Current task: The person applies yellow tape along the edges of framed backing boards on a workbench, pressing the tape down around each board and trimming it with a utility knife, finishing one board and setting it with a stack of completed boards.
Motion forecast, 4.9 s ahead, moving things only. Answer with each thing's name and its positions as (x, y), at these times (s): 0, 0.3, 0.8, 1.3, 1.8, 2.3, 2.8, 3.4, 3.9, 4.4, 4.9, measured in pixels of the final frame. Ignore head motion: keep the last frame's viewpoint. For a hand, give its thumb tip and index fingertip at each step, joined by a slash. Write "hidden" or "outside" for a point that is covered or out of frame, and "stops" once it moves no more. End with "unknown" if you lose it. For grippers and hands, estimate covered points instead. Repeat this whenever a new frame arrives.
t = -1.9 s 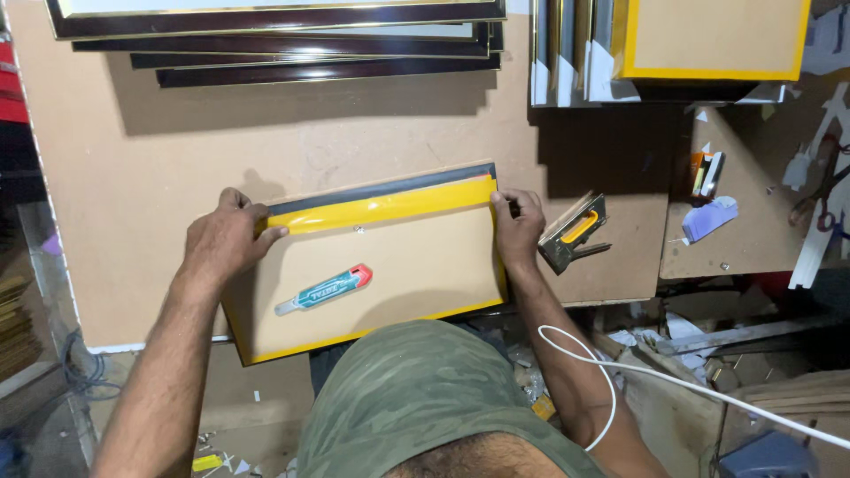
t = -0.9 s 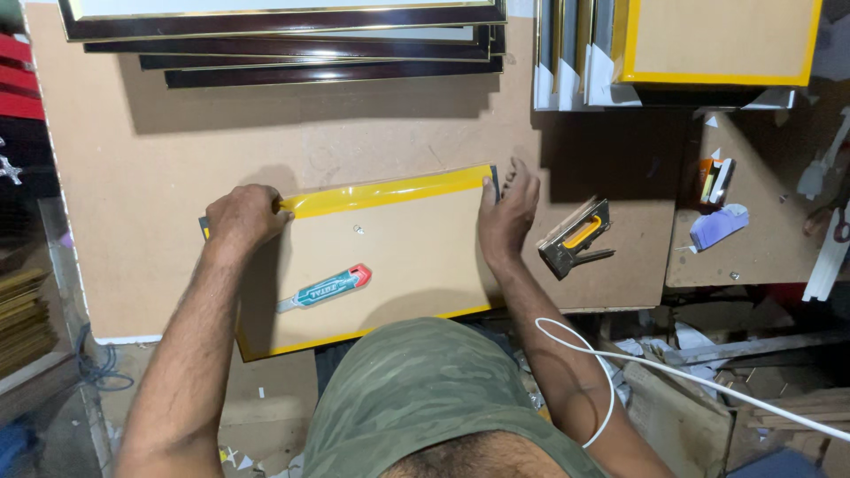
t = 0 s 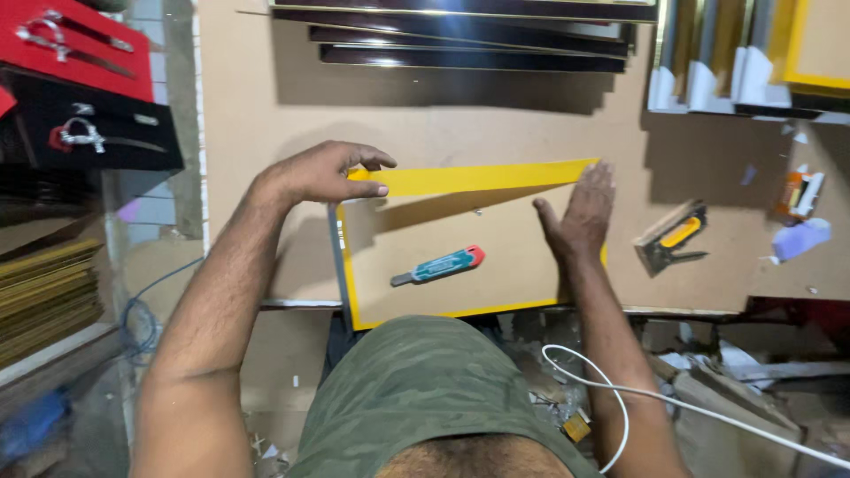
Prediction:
roll of yellow tape: (356, 178) (320, 190) (321, 187) (327, 185) (329, 183) (324, 184) (308, 170) (281, 173) stops
teal and red utility knife: (442, 266) (442, 266) (442, 266) (442, 266) (437, 265) (355, 231) (378, 246) (401, 265) stops
left hand: (386, 192)/(393, 160) (335, 206)/(329, 196) (339, 202)/(336, 194) (343, 203)/(339, 194) (344, 202)/(334, 188) (344, 202)/(341, 189) (317, 175)/(315, 166) (357, 207)/(355, 188) (380, 198)/(373, 192) (373, 191)/(367, 192) (370, 188)/(363, 189)
right hand: (534, 200)/(592, 162) (537, 198)/(594, 159) (537, 194)/(594, 155) (353, 230)/(414, 175) (437, 282)/(446, 249) (342, 251)/(353, 210) (357, 268)/(364, 232) (379, 225)/(362, 191) (538, 192)/(537, 179) (454, 196)/(443, 180) (564, 174)/(571, 164)

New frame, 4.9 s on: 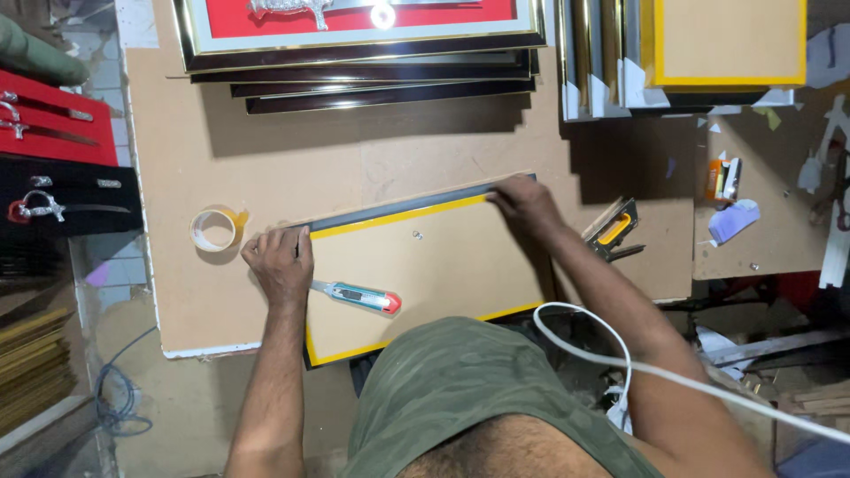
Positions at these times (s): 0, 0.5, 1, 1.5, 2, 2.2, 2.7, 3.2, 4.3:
display frame with yellow-taped backing board: (422, 268) (417, 264) (422, 264) (404, 264) (412, 285) (423, 274) (452, 249) (451, 238) (402, 297)
teal and red utility knife: (359, 296) (351, 293) (497, 217) (571, 174) stops
white paper corner protector: hidden hidden hidden hidden (742, 221) (752, 218) (579, 194) (581, 187) (558, 293)
left hand: (304, 230)/(297, 231) (339, 280)/(308, 253) (527, 254)/(491, 212) (443, 321)/(455, 288) (453, 315)/(467, 275) (490, 272)/(502, 243) (599, 225)/(600, 192) (585, 197)/(591, 177) (424, 349)/(428, 317)
right hand: (484, 195)/(489, 185) (559, 281)/(569, 279) (722, 235)/(750, 224) (715, 231)/(729, 220) (732, 221)/(735, 216) (742, 213)/(747, 208) (596, 209)/(611, 199) (570, 199)/(585, 189) (572, 295)/(573, 287)

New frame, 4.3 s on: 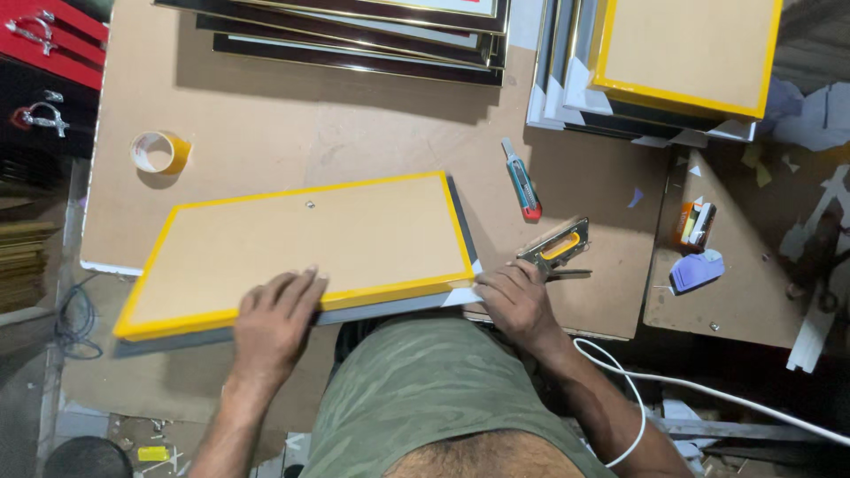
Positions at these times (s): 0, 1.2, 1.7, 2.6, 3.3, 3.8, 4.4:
display frame with yellow-taped backing board: (305, 255) (313, 245) (307, 246) (296, 271) (420, 383) (428, 370) (387, 433)
metal staple gun with yellow grip: (558, 250) (518, 283) (483, 276) (551, 273) stops
white paper corner protector: (465, 288) (463, 258) (459, 257) hidden hidden hidden hidden
white paper corner protector: hidden hidden hidden hidden hidden (706, 266) (710, 201)
left hand: (312, 312)/(319, 277) (461, 276)/(462, 255) (463, 271)/(463, 250) (141, 357)/(136, 347) (511, 320)/(460, 342) (525, 282)/(459, 300) (557, 346)/(556, 322)
right hand: (481, 295)/(480, 285) (516, 295)/(528, 287) (473, 284)/(495, 288) (455, 276)/(450, 253) (683, 255)/(707, 245) (682, 267)/(690, 263) (727, 209)/(735, 216)

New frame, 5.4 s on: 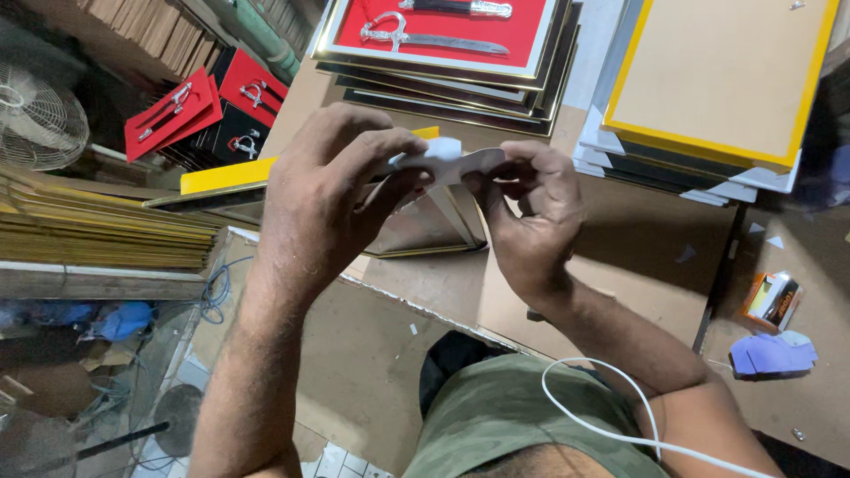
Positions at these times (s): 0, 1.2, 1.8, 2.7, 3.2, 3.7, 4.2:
display frame with yellow-taped backing board: (352, 193) (388, 253) (389, 261) (396, 265) (383, 257) (360, 227) (375, 228)
metal staple gun with yellow grip: (570, 305) (570, 305) (552, 307) (530, 320) (585, 309) stops
white paper corner protector: (449, 161) (497, 311) (513, 307) (516, 306) hidden hidden hidden
left hand: (430, 176)/(412, 135) (452, 334)/(464, 301) (504, 321)/(498, 304) (506, 322)/(501, 297) (375, 295)/(338, 290) (411, 246)/(388, 233) (462, 279)/(449, 257)
right hand: (474, 178)/(507, 148) (503, 319)/(499, 312) (545, 330)/(550, 299) (520, 329)/(544, 324) (494, 330)/(480, 305) (637, 310)/(659, 286) (752, 367)/(749, 364)

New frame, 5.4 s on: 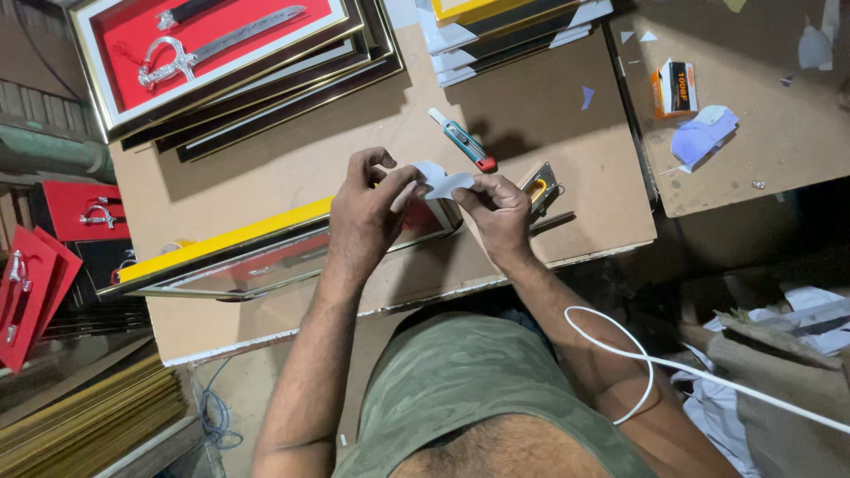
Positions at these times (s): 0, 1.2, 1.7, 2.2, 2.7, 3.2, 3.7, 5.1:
display frame with yellow-taped backing board: (279, 252) (308, 306) (322, 279) (324, 284) (319, 289) (320, 291) (334, 279) hidden
metal staple gun with yellow grip: (542, 197) (542, 197) (542, 197) (531, 226) (482, 248) (478, 246) (545, 201) (545, 201)
white paper corner protector: (441, 181) (332, 256) (309, 235) (320, 242) (314, 250) (302, 282) outside outside
left hand: (419, 193)/(410, 173) (341, 346)/(340, 304) (449, 278)/(438, 225) (467, 253)/(455, 229) (462, 253)/(452, 231) (463, 248)/(455, 226) (265, 349)/(234, 375) unknown
right hand: (457, 194)/(465, 185) (462, 272)/(464, 258) (468, 241)/(460, 236) (538, 248)/(534, 214) (482, 260)/(501, 250) (466, 252)/(491, 247) (475, 251)/(475, 219) (698, 132)/(701, 130)

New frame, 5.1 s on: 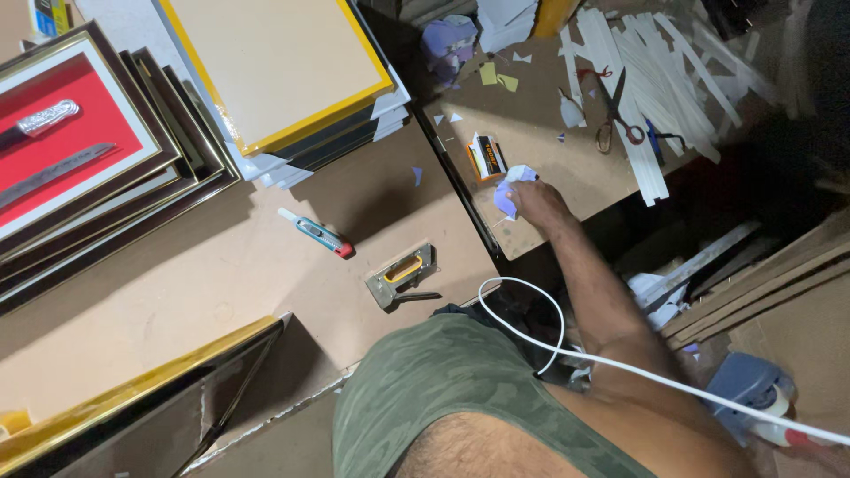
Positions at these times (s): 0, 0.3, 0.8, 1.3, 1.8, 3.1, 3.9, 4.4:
display frame with yellow-taped backing board: hidden (78, 450) outside outside outside (199, 407) (224, 399) (221, 399)
metal staple gun with yellow grip: (404, 278) (404, 278) (404, 278) (404, 278) (404, 278) (404, 278) (364, 315) (352, 335)
white paper corner protector: (515, 182) (510, 178) (60, 325) outside outside (330, 340) stops
right hand: (505, 193)/(509, 189) (506, 185)/(508, 185) (130, 317)/(131, 289) (68, 377)/(36, 347) outside/(80, 477) (357, 336)/(330, 329) (372, 322)/(382, 304) (355, 342)/(366, 322)

